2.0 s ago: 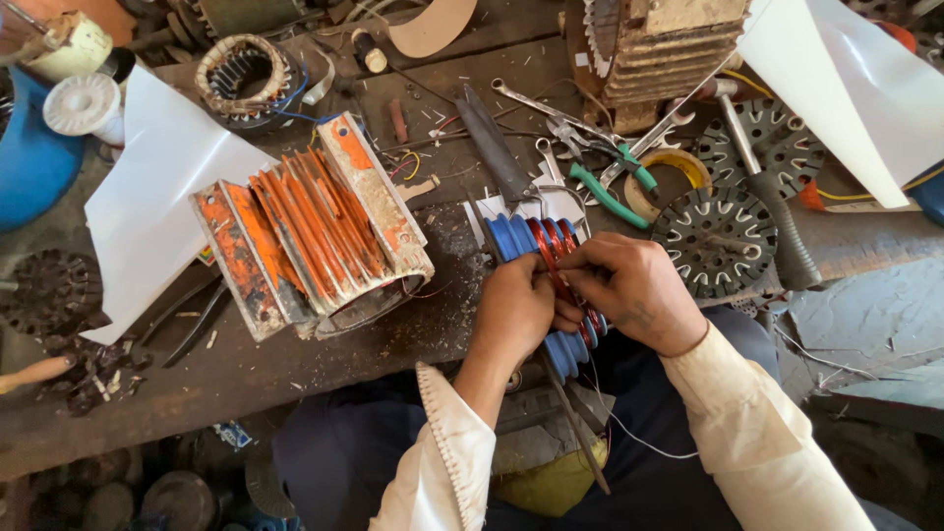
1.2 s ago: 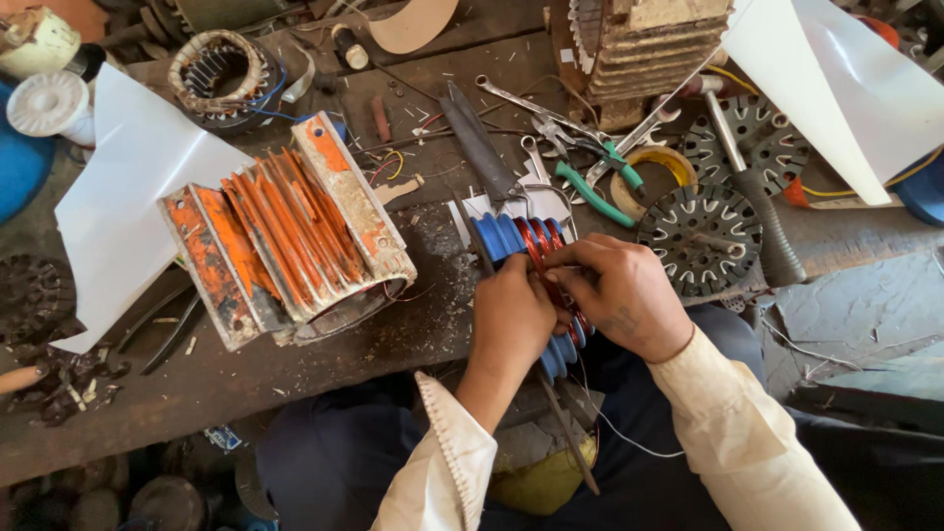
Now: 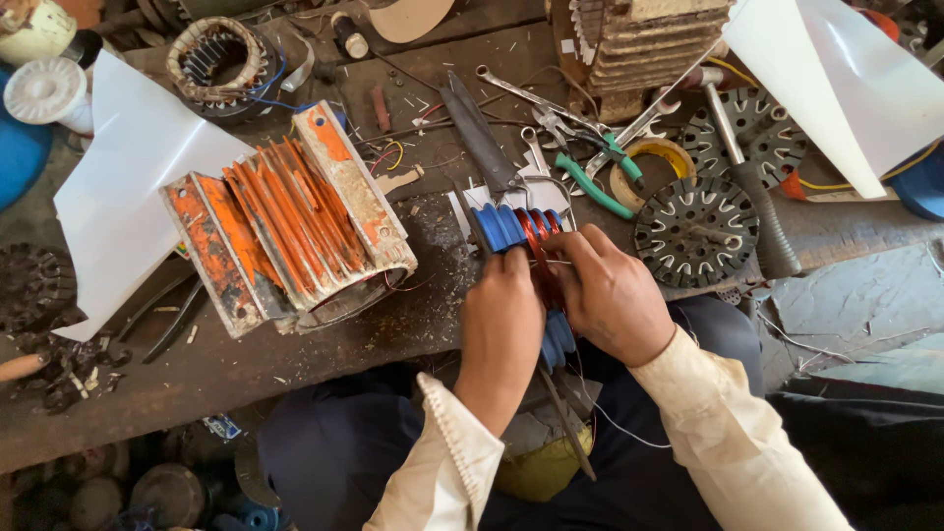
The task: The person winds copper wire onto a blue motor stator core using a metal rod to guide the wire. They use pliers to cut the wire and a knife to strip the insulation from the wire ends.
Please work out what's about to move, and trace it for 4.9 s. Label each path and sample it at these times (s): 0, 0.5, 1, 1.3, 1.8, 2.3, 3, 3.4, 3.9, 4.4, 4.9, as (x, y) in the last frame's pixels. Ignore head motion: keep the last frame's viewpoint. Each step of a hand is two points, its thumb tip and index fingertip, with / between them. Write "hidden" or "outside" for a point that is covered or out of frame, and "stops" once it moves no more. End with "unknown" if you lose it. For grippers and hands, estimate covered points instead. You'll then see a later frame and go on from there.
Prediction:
white string: (605, 414) (604, 414) (604, 421) (608, 417) (604, 421) (600, 419) (606, 423) (602, 413) (583, 406) (626, 469) (618, 437)
left hand: (527, 281)/(521, 265) (555, 280)/(551, 267) (555, 287)/(562, 267) (542, 271)/(531, 267) (547, 289)/(538, 280) (514, 272)/(500, 278) (543, 293)/(535, 291) (531, 287)/(515, 293) (524, 289)/(505, 310) (622, 397)/(595, 353) (564, 324)/(571, 294)
right hand: (559, 266)/(552, 248) (561, 289)/(554, 271) (567, 303)/(567, 286) (566, 263)/(566, 263) (566, 281)/(551, 286) (591, 281)/(594, 266) (551, 301)/(550, 285) (557, 237)/(559, 250) (584, 233)/(578, 244) (601, 358)/(571, 337) (602, 315)/(578, 296)

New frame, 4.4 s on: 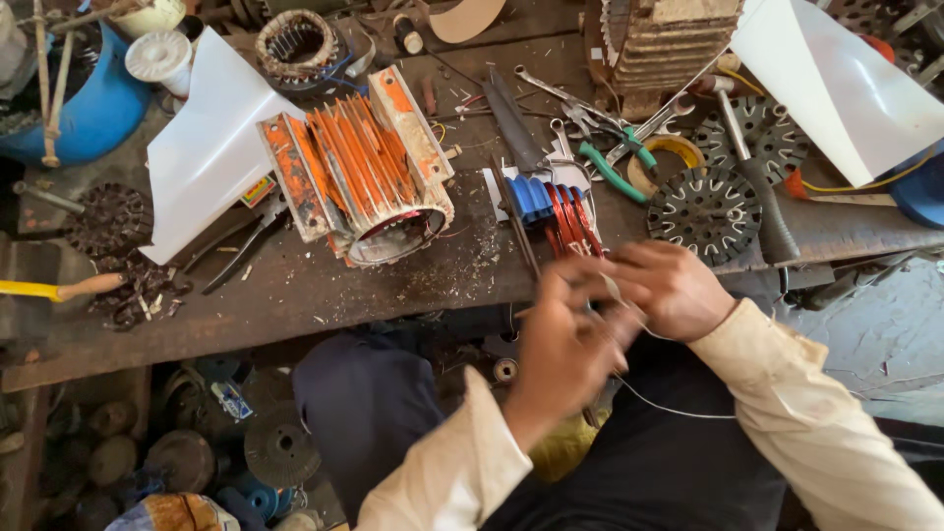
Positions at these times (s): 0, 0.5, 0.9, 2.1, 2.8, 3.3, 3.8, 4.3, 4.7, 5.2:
green-handled pliers: (608, 146) (608, 146) (608, 146) (608, 146) (608, 146) (608, 146) (593, 138) (641, 291) (599, 305) (598, 301)
white string: (634, 392) (629, 365) (637, 349) (621, 340) (621, 349) (634, 350) (642, 334) (764, 338) (766, 334) (762, 325)
left hand: (634, 309)/(614, 277) (586, 269)/(594, 240) (569, 224)/(554, 228) (553, 235)/(541, 238) (556, 239)/(556, 238) (546, 235)/(543, 230) (552, 243)/(549, 235) (550, 251)/(551, 250) (539, 242)/(543, 242) (543, 245)/(544, 247)
right hand: (616, 313)/(591, 288) (620, 272)/(600, 249) (613, 276)/(598, 259) (646, 199)/(632, 191) (630, 200)/(612, 195) (643, 356)/(614, 326) (599, 155)/(608, 137) (635, 305)/(611, 303) (600, 321)/(580, 332) (608, 301)/(584, 327)

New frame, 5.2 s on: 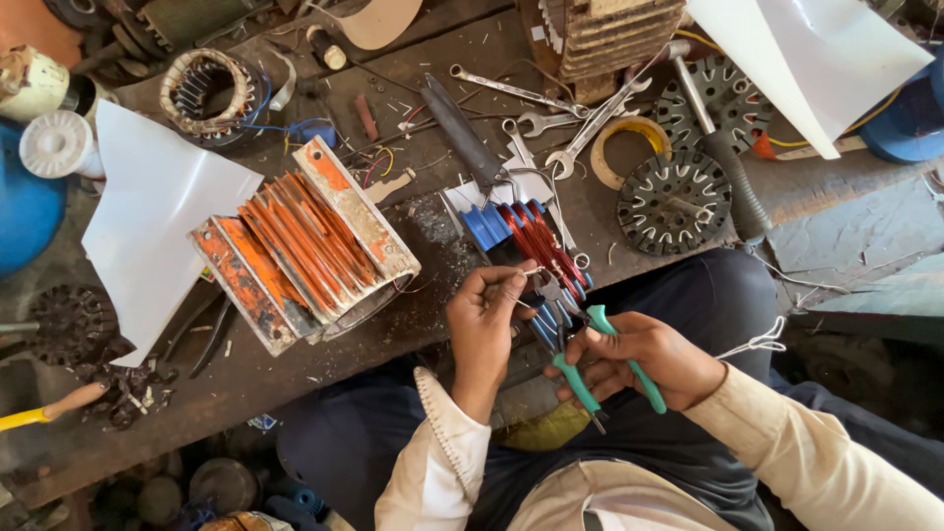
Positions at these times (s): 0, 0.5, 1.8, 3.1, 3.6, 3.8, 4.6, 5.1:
blue stepped coil former with copper windings and metal bar: (528, 263) (525, 264) (532, 268) (523, 270) (533, 312) (511, 427) (491, 234) (406, 357)
green-handled pliers: (584, 336) (574, 341) (579, 345) hidden (680, 253) (601, 227) (593, 272) (593, 272)
white string: (752, 344) (750, 346) (749, 341) hidden (739, 316) stops
left hand: (518, 276)/(520, 275) (514, 278)/(519, 277) (511, 277)/(524, 283) (506, 252)/(447, 240) (505, 304)/(478, 255) (483, 417)/(445, 334) (456, 252)/(429, 209) (408, 354)/(285, 302)

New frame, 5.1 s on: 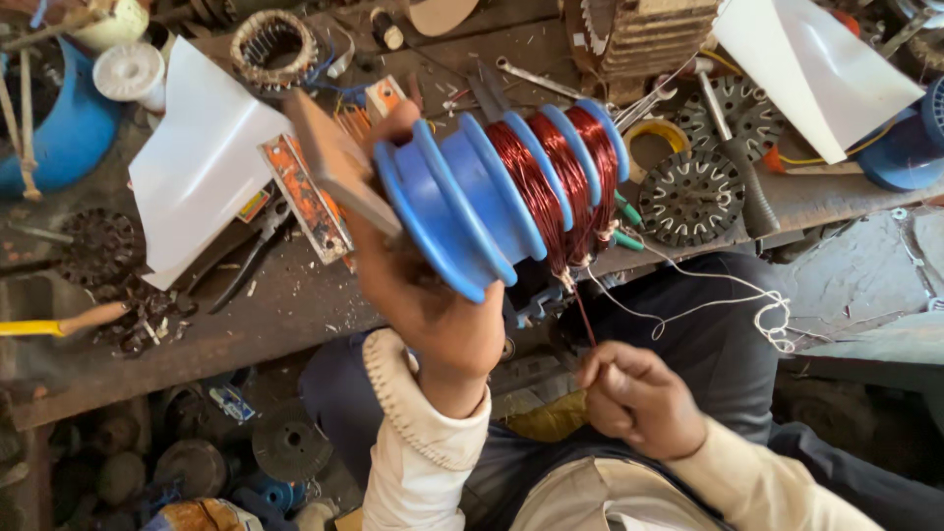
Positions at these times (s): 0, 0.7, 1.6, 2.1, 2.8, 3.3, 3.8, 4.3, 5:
blue stepped coil former with copper windings and metal bar: (501, 199) (620, 242) (661, 313) (616, 242) (617, 232) (610, 218) (601, 227) (604, 244) (620, 260)
left hand: (495, 210)/(413, 138) (609, 262)/(546, 148) (648, 291)/(635, 212) (578, 196)/(582, 171) (584, 190)/(575, 155) (582, 194)/(557, 146) (587, 244)/(539, 143) (605, 282)/(552, 146) (614, 209)/(581, 168)
right hand: (609, 359)/(589, 375) (612, 214)/(605, 205) (799, 97)/(762, 105) (605, 257)/(615, 219) (593, 308)/(590, 291) (596, 321)/(587, 320) (657, 412)/(650, 397) (646, 223)/(649, 215) (608, 158)/(604, 150)

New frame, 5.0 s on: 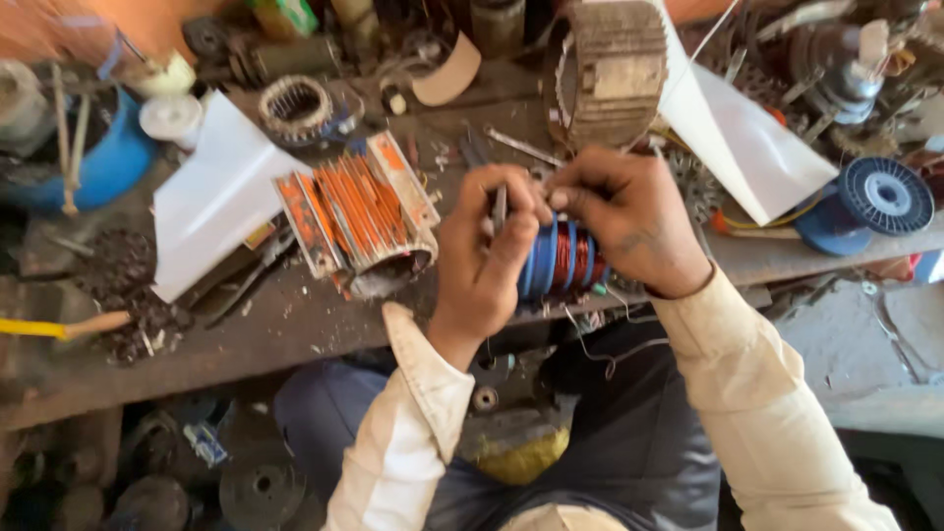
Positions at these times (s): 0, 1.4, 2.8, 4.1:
blue stepped coil former with copper windings and metal bar: (552, 258) (580, 251) (581, 259) (608, 259)
left hand: (542, 217)/(526, 191) (568, 217)/(558, 196) (556, 227)/(549, 220) (590, 217)/(584, 206)
right hand: (557, 189)/(555, 184) (640, 253)/(616, 250) (557, 221)/(552, 226) (534, 307)/(524, 328)

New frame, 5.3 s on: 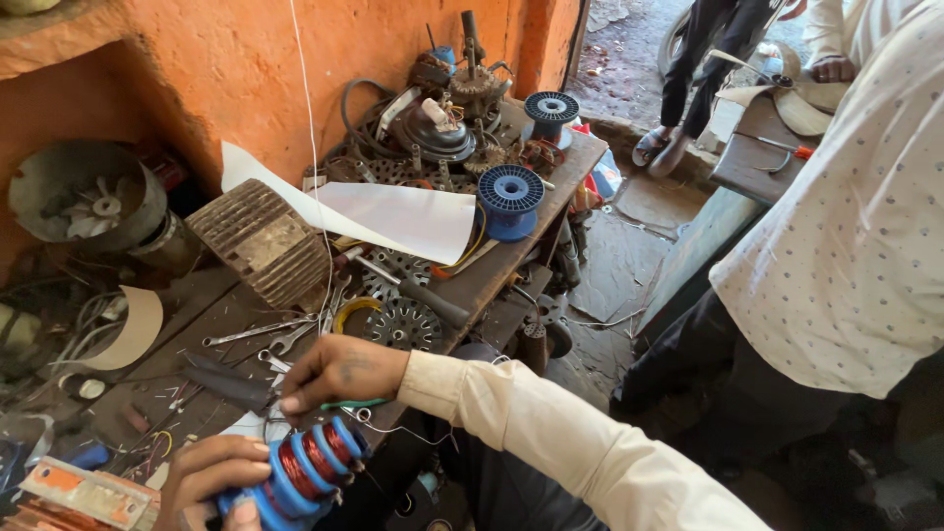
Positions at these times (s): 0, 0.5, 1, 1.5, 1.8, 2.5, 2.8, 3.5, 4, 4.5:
blue stepped coil former with copper windings and metal bar: (299, 472) (273, 479) (258, 391) (232, 391) (214, 404) (255, 443) (283, 434) (246, 441) (222, 454) (233, 458)
white string: (443, 435) (443, 435) (443, 435) (443, 435) (443, 435) (443, 435) (443, 435) (517, 367) (567, 380) (481, 277)
left hand: (255, 488)/(255, 461) (200, 499)/(192, 483) (202, 396)/(205, 382) (181, 376)/(187, 375) (159, 391)/(171, 388) (226, 438)/(188, 428) (251, 429)/(215, 426) (190, 444)/(176, 432) (138, 467)/(152, 436) (161, 470)/(169, 442)
right hand: (290, 410)/(291, 418) (330, 460)/(336, 470) (342, 429)/(323, 406) (358, 425)/(365, 430) (374, 471)/(372, 471) (228, 371)/(222, 368) (255, 347)/(252, 345) (402, 371)/(398, 358) (527, 444)/(519, 438) (520, 320)/(509, 312)

